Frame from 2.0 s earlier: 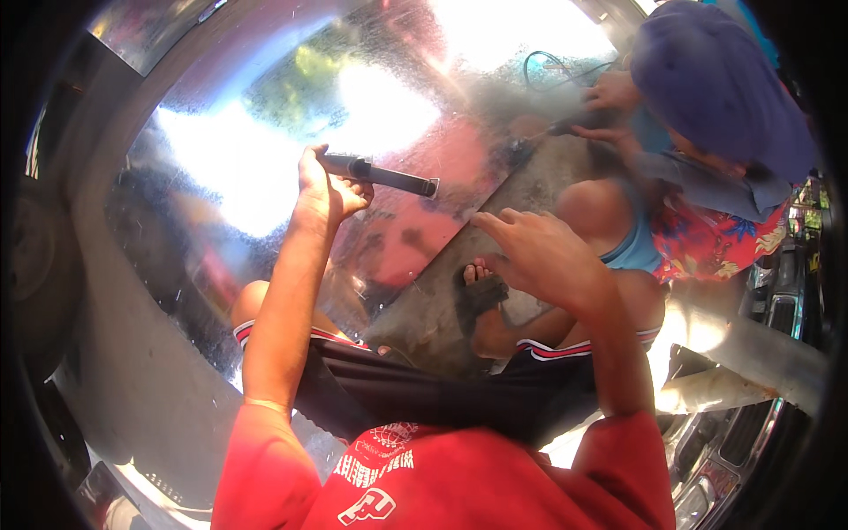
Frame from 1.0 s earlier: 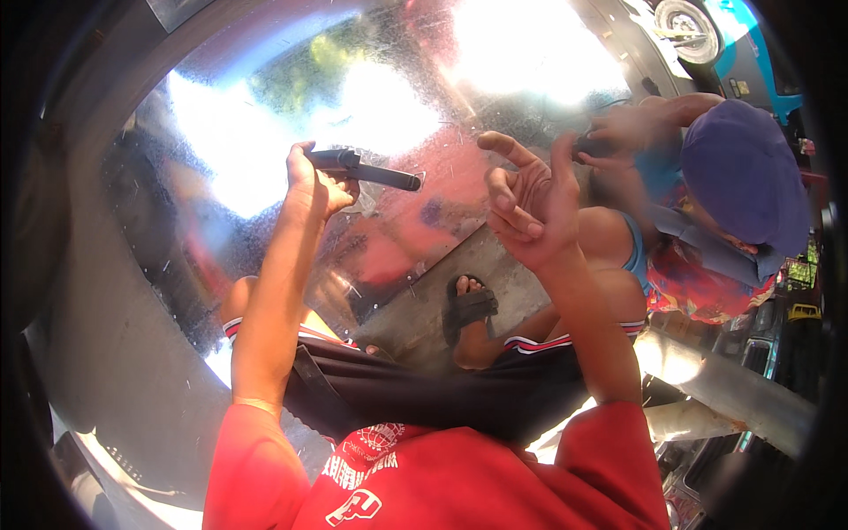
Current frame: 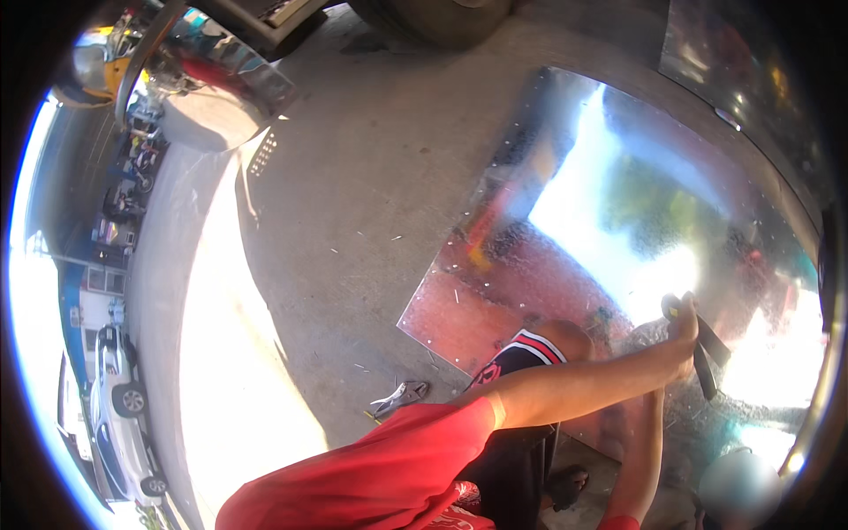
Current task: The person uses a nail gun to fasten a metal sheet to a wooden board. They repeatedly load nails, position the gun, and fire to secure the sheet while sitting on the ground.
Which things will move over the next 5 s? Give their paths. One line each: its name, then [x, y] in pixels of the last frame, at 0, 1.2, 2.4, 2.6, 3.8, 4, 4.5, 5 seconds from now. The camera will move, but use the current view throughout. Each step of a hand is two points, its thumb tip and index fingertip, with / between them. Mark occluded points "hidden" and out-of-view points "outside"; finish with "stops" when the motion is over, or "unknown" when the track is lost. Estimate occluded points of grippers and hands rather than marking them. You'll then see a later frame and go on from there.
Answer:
green and black hand rivet gun: [697, 342] [709, 320] [731, 332] [728, 331] [718, 356] [727, 353] [717, 338] [719, 344]
left hand: [688, 295]/[692, 313] [721, 309]/[715, 317] [743, 340]/[745, 333] [736, 348]/[743, 326] [738, 318]/[719, 367] [738, 328]/[727, 369] [727, 334]/[716, 345] [730, 338]/[716, 346]
right hand: [658, 346]/[658, 342] [646, 351]/[648, 348] [643, 385]/[639, 385] [718, 426]/[715, 415] [721, 405]/[724, 406] [725, 403]/[728, 403] [708, 391]/[703, 397] [702, 396]/[694, 401]

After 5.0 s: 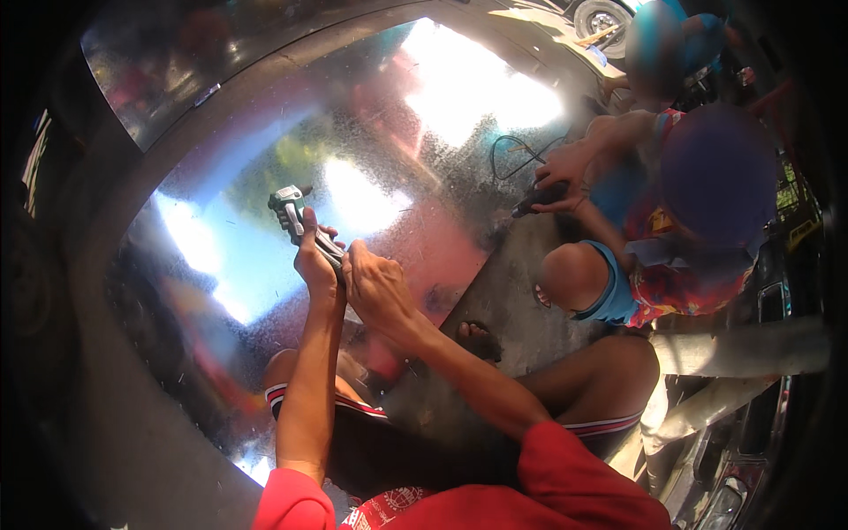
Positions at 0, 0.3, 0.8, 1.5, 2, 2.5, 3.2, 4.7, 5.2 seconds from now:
green and black hand rivet gun: [305, 229] [324, 223] [318, 232] [353, 221] [367, 239] [376, 277] [422, 237] [464, 350] [458, 344]
small silver rivet: hidden hidden hidden [444, 187] [436, 169] [403, 192] hidden hidden hidden
left hand: [306, 210]/[317, 225] [318, 204]/[344, 207] [321, 209]/[336, 210] [353, 263]/[388, 229] [340, 284]/[394, 262] [372, 341]/[419, 299] [446, 300]/[451, 242] [448, 350]/[471, 359] [443, 361]/[468, 367]
right hand: [346, 256]/[355, 262] [398, 200]/[395, 214] [377, 225]/[379, 234] [463, 180]/[447, 192] [451, 156]/[437, 170] [407, 174]/[428, 190] [439, 163]/[430, 173] [446, 326]/[453, 333] [446, 350]/[460, 350]

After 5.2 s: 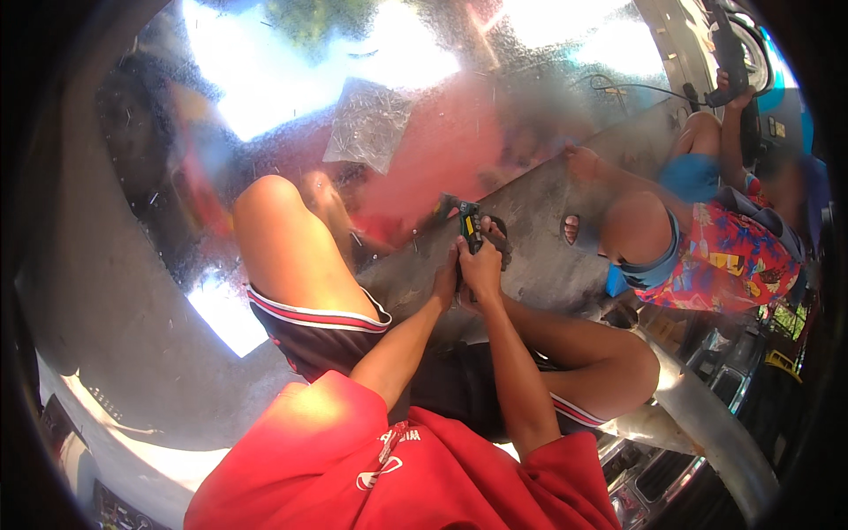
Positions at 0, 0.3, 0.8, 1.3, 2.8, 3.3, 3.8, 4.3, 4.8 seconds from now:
left hand: [447, 244]/[467, 259] [453, 246]/[465, 269] [444, 244]/[470, 250] [436, 245]/[467, 251] stops
right hand: [460, 236]/[472, 242] [463, 237]/[474, 246] [449, 232]/[459, 250] [450, 230]/[460, 251] [456, 230]/[464, 242] [444, 234]/[455, 247] [442, 235]/[460, 246] [453, 240]/[465, 250] [459, 235]/[466, 248]

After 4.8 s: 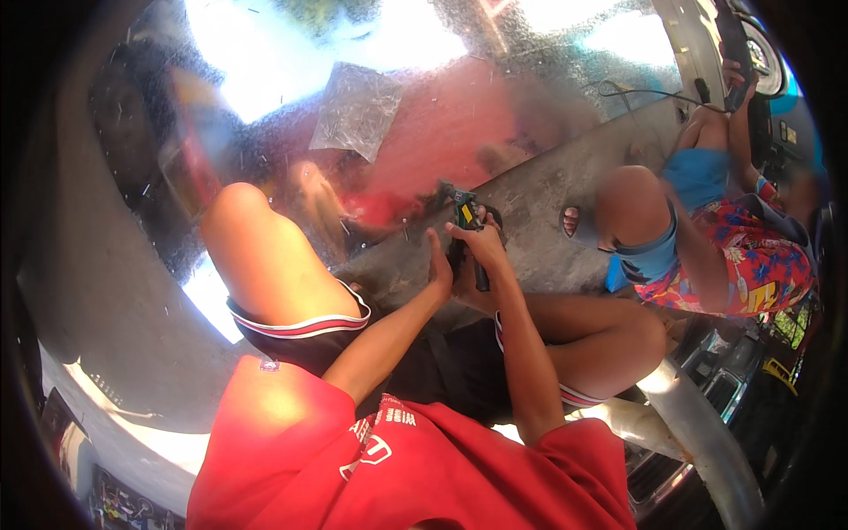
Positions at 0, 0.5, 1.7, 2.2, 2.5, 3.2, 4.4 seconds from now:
green and black hand rivet gun: [466, 225] [465, 224] [458, 221] [456, 226] [469, 220] [311, 104] [387, 77]
left hand: [428, 232]/[457, 244] [420, 229]/[458, 240] [416, 229]/[448, 243] [416, 231]/[449, 243] [438, 219]/[477, 227] [315, 82]/[311, 79] [393, 46]/[409, 48]
right hand: [452, 224]/[459, 238] [444, 219]/[451, 238] [433, 225]/[450, 236] [435, 227]/[448, 242] [452, 209]/[453, 223] [389, 119]/[392, 111] [472, 63]/[466, 66]

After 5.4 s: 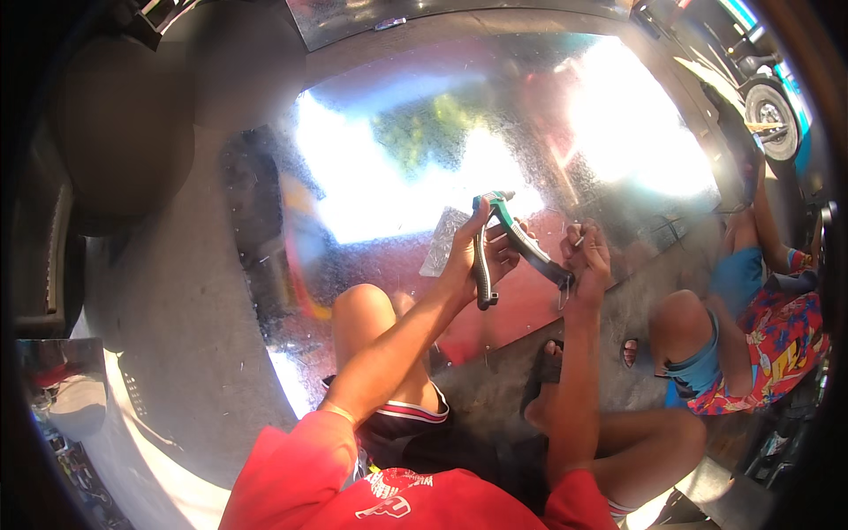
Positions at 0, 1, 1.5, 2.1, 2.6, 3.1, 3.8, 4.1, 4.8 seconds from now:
green and black hand rivet gun: [501, 236] [500, 226] [498, 228] [497, 223] [504, 231] [510, 265] [518, 253] [520, 339] [533, 333]
small silver rivet: [579, 240] [501, 239] [533, 207] [571, 168] [558, 161] [545, 176] [534, 189] [546, 314] hidden
left hand: [486, 202]/[509, 207] [477, 199]/[514, 212] [509, 215]/[516, 226] [483, 235]/[514, 217] [487, 240]/[521, 222] [488, 290]/[535, 262] [520, 268]/[534, 240] [522, 344]/[532, 340] [539, 316]/[544, 331]
right hand: [585, 225]/[575, 227] [529, 241]/[521, 235] [562, 250]/[555, 249] [576, 174]/[569, 160] [575, 166]/[573, 154] [556, 206]/[549, 184] [484, 320]/[522, 290] [482, 359]/[505, 347] [520, 352]/[516, 345]

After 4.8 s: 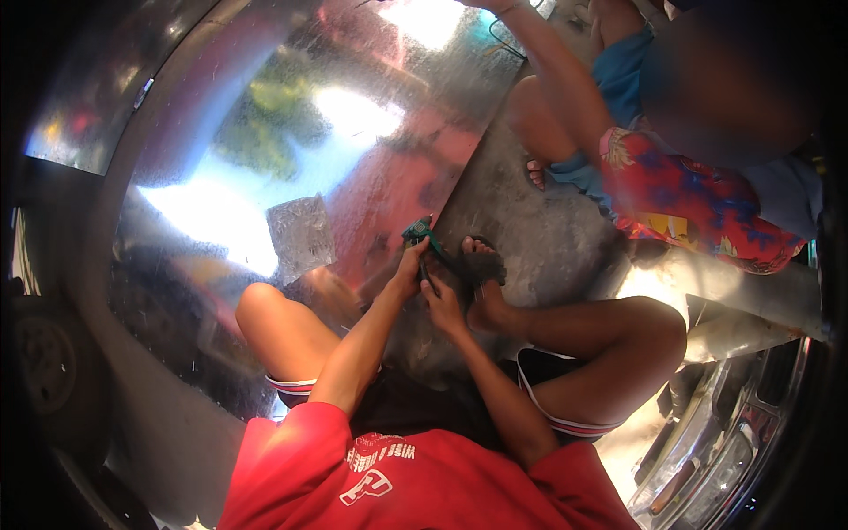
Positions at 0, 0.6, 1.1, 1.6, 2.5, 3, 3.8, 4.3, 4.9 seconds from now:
green and black hand rivet gun: [427, 252] [457, 242] [456, 229] [458, 233] [465, 236] [464, 235] [452, 237] [453, 236] [462, 239]
left hand: [422, 233]/[438, 241] [451, 261]/[472, 274] [442, 254]/[475, 256] [421, 266]/[471, 269] [430, 268]/[474, 265] [427, 267]/[473, 264] [415, 272]/[458, 262] [418, 270]/[460, 264] [431, 272]/[472, 268]
right hand: [424, 280]/[420, 274] [447, 231]/[464, 239] [438, 237]/[462, 234] [436, 246]/[454, 257] [446, 254]/[466, 257] [446, 245]/[467, 252] [434, 254]/[455, 251] [434, 257]/[454, 254] [445, 260]/[459, 263]

